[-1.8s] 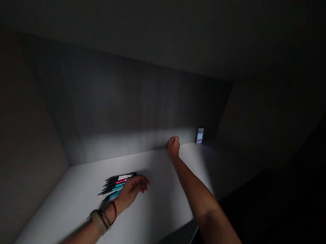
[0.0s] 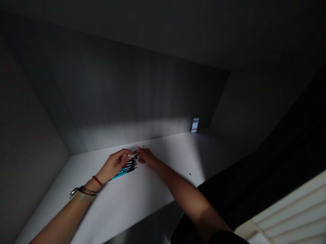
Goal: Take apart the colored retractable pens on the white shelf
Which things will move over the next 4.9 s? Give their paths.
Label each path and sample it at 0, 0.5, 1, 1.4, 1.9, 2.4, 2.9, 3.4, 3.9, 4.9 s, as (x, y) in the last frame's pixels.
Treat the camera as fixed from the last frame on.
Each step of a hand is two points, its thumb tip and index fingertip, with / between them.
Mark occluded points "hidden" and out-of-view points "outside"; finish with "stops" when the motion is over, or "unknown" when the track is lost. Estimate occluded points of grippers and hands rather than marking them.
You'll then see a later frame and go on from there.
white retractable pen: (130, 155) (128, 155) (132, 153) (130, 157) (130, 157) (128, 156) (125, 156) (124, 153) (121, 153) (125, 155)
left hand: (132, 157)/(132, 155) (130, 157)/(127, 156) (131, 159)/(129, 153) (129, 160)/(133, 159) (129, 158)/(133, 157) (129, 156)/(128, 160) (128, 156)/(130, 156) (125, 153)/(127, 152) (124, 153)/(127, 152) (128, 157)/(128, 149)
right hand: (138, 147)/(134, 154) (137, 147)/(141, 156) (141, 145)/(144, 155) (134, 150)/(139, 161) (136, 150)/(139, 161) (134, 151)/(137, 158) (137, 147)/(140, 158) (137, 151)/(141, 156) (137, 152)/(138, 151) (133, 151)/(138, 159)

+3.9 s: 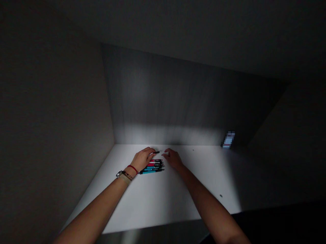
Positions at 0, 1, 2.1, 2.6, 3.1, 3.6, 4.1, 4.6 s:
left hand: (155, 154)/(156, 153) (158, 158)/(158, 151) (159, 158)/(158, 159) (157, 157)/(157, 157) (158, 158)/(158, 154) (156, 156)/(157, 159) (158, 156)/(160, 155) (151, 143)/(152, 145)
right hand: (164, 155)/(164, 154) (163, 153)/(165, 162) (162, 155)/(164, 161) (161, 156)/(162, 160) (162, 156)/(161, 156) (164, 154)/(165, 158) (164, 156)/(165, 157) (165, 151)/(161, 158)

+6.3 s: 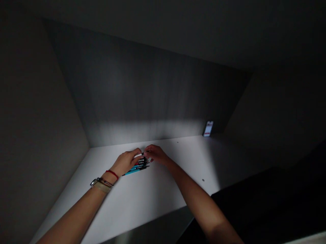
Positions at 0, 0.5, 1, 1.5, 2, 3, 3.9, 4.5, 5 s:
right hand: (144, 154)/(145, 153) (144, 153)/(146, 154) (145, 152)/(146, 154) (145, 153)/(145, 152) (146, 155)/(148, 151) (148, 150)/(149, 151) (155, 148)/(154, 147) (152, 147)/(152, 144) (150, 148)/(151, 150)

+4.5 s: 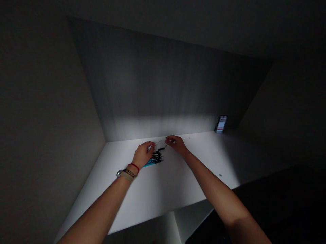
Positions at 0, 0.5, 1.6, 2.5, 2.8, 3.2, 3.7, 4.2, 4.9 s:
white retractable pen: (150, 147) (154, 149) (137, 145) (151, 147) (139, 145) (149, 142) (158, 146) (163, 143) (155, 137)
thin white ink refill: (158, 142) hidden (143, 139) (164, 143) (160, 142) (154, 141) (146, 140) stops
left hand: (153, 146)/(156, 145) (156, 149)/(158, 148) (141, 143)/(142, 144) (150, 146)/(152, 146) (139, 137)/(141, 140) (144, 139)/(143, 141) (156, 150)/(157, 148) (159, 150)/(158, 151) (151, 147)/(153, 145)
right hand: (165, 142)/(165, 139) (164, 142)/(165, 145) (165, 144)/(163, 144) (170, 136)/(167, 140) (162, 144)/(162, 146) (162, 143)/(162, 147) (162, 144)/(161, 145) (165, 141)/(163, 142) (161, 146)/(161, 142)

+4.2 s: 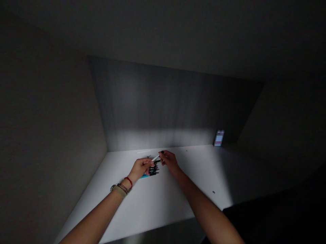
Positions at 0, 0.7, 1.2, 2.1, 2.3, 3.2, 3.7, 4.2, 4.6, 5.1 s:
white retractable pen: (157, 157) (151, 150) stops
red retractable pen: (146, 166) (146, 166) (146, 166) (146, 166) (146, 166) (148, 161) (151, 162) (151, 163) stops
left hand: (154, 163)/(154, 164) (147, 159)/(150, 157) (152, 165)/(155, 164) (138, 155)/(134, 146) (141, 157)/(143, 152) (145, 162)/(148, 161) (149, 163)/(152, 160) (151, 163)/(152, 166) stops
right hand: (160, 154)/(159, 155) (158, 158)/(158, 154) (153, 164)/(157, 170) (157, 162)/(161, 166) (158, 162)/(161, 166) (158, 160)/(159, 166) (158, 156)/(160, 164) (157, 160)/(158, 164) (156, 158)/(160, 165) (156, 160)/(159, 168)

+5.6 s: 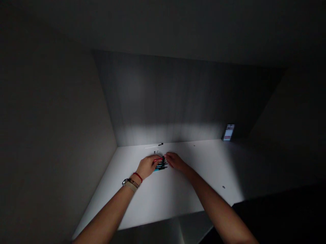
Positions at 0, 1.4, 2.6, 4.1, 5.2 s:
red retractable pen: (158, 159) (145, 151) (158, 155) stops
left hand: (161, 160)/(162, 160) (143, 146)/(142, 146) (154, 155)/(153, 160) (154, 154)/(153, 160) (153, 153)/(153, 154)
right hand: (164, 155)/(169, 162) (166, 155)/(165, 151) (167, 153)/(167, 156) (166, 154)/(167, 154) (165, 155)/(166, 157)

